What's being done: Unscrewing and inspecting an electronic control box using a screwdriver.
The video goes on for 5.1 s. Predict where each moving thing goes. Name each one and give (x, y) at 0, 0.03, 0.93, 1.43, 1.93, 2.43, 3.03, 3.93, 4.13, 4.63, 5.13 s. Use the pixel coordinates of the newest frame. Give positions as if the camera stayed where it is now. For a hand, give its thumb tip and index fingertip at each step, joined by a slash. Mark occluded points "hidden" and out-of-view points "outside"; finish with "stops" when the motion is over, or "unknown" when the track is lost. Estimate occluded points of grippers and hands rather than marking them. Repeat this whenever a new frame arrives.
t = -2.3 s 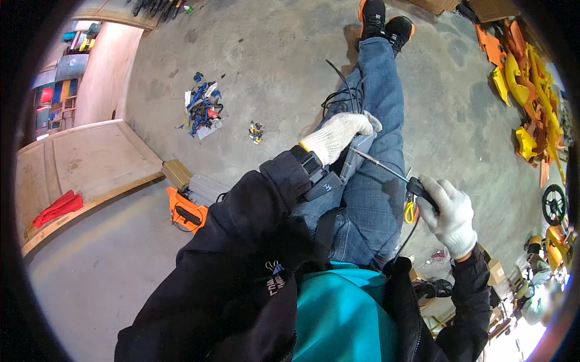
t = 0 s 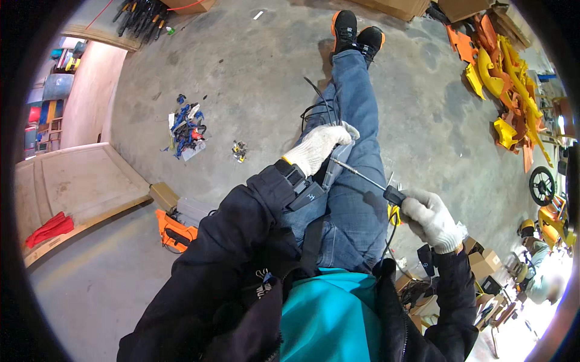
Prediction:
black and red screwdriver: (385, 191) (384, 191) (370, 186) (377, 182) (369, 179) (369, 175) (387, 178) (390, 181) (368, 174) stops
gray control box with black wires: (338, 160) (337, 160) (320, 158) (323, 153) (324, 152) (317, 156) (333, 158) (339, 156) (315, 150) (323, 148) (322, 148)
left hand: (346, 142)/(356, 139) (346, 142)/(356, 139) (326, 137)/(340, 134) (328, 132)/(339, 130) (328, 134)/(340, 132) (329, 133)/(337, 134) (342, 136)/(353, 132) (345, 136)/(355, 136) (316, 131)/(327, 130) (326, 131)/(336, 129) (325, 129)/(336, 127)
right hand: (408, 205)/(397, 203) (406, 206)/(397, 203) (388, 212)/(392, 194) (391, 197)/(393, 181) (400, 178)/(387, 192) (388, 184)/(391, 174) (426, 179)/(417, 184) (417, 196)/(426, 178) (409, 176)/(398, 175) (401, 179)/(396, 171) (399, 180)/(396, 172)

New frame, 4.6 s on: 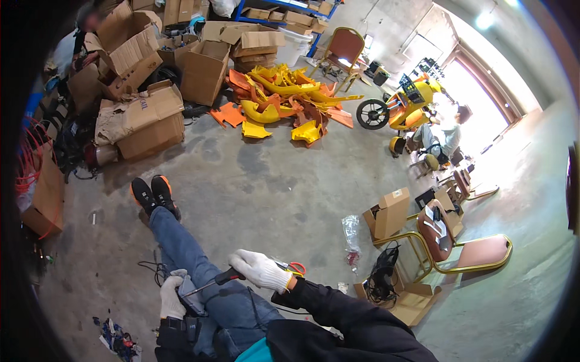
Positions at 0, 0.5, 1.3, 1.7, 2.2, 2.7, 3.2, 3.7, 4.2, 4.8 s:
black and red screwdriver: (216, 281) (215, 281) (212, 282) (215, 282) (216, 282) (228, 273) (230, 274) (236, 273) (233, 277) (229, 271)
gray control box with black wires: (188, 291) (189, 292) (186, 294) (187, 292) (187, 292) (196, 287) (199, 291) (203, 287) (207, 292) (198, 288)
left hand: (179, 280)/(184, 273) (178, 280)/(183, 272) (178, 281)/(181, 274) (178, 280)/(181, 272) (178, 280)/(183, 272) (186, 270)/(194, 264) (191, 275)/(195, 268) (196, 273)/(198, 266) (199, 275)/(203, 269) (189, 275)/(194, 267)
right hand: (234, 266)/(233, 263) (235, 267)/(233, 264) (231, 265)/(233, 266) (234, 273)/(236, 266) (232, 267)/(230, 260) (247, 262)/(245, 253) (247, 254)/(246, 255) (250, 252)/(251, 253) (249, 260)/(247, 256) (244, 256)/(245, 250)

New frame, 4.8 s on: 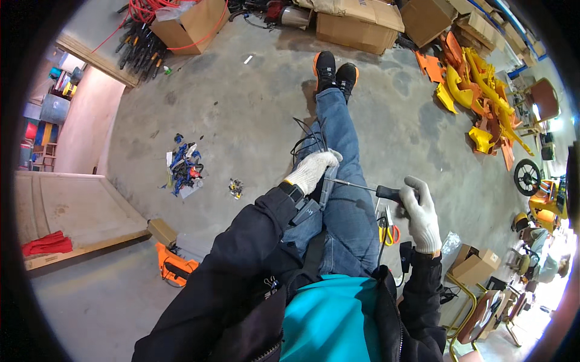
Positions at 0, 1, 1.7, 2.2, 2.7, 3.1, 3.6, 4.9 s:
right hand: (405, 191)/(404, 187) (412, 191)/(408, 183) (416, 187)/(406, 189) (412, 184)/(401, 190) (418, 186)/(402, 187) (412, 187)/(406, 182) (405, 192)/(404, 183) (409, 193)/(410, 180)

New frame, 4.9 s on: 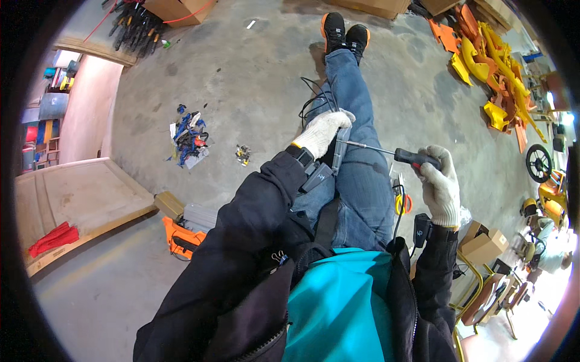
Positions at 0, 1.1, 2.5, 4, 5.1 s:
right hand: (427, 161)/(428, 147) (428, 158)/(419, 159) stops

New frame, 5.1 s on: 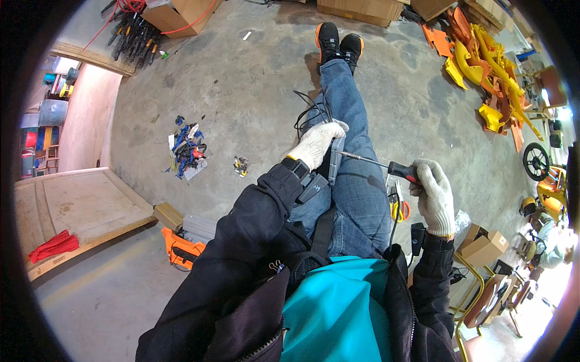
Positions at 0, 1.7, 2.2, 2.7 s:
black and red screwdriver: (389, 167) (390, 164) (390, 166) (409, 152)
right hand: (424, 165)/(415, 166) (422, 170)/(419, 159) (424, 168)/(417, 165) (414, 179)/(404, 160)

